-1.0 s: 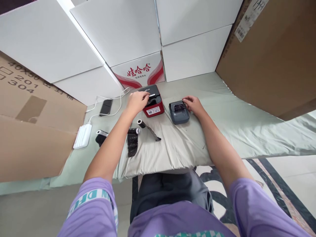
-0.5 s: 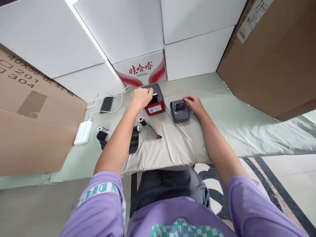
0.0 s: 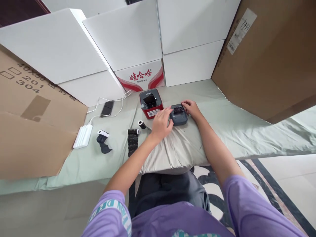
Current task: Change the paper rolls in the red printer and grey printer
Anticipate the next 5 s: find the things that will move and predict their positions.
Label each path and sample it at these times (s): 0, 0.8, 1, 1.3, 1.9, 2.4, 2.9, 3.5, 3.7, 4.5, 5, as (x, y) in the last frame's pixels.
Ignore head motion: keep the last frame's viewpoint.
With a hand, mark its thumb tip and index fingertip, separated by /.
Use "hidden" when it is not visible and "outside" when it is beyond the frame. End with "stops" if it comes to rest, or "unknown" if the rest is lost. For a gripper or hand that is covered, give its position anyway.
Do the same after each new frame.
left hand: (171, 120)/(171, 109) (166, 151)/(171, 145) (133, 160)/(132, 153) (129, 158)/(127, 149) (130, 159)/(129, 149) (130, 158)/(128, 149) (133, 153)/(127, 145) (138, 178)/(139, 174) (143, 166)/(145, 158) (177, 181)/(177, 177) (178, 114)/(175, 108)

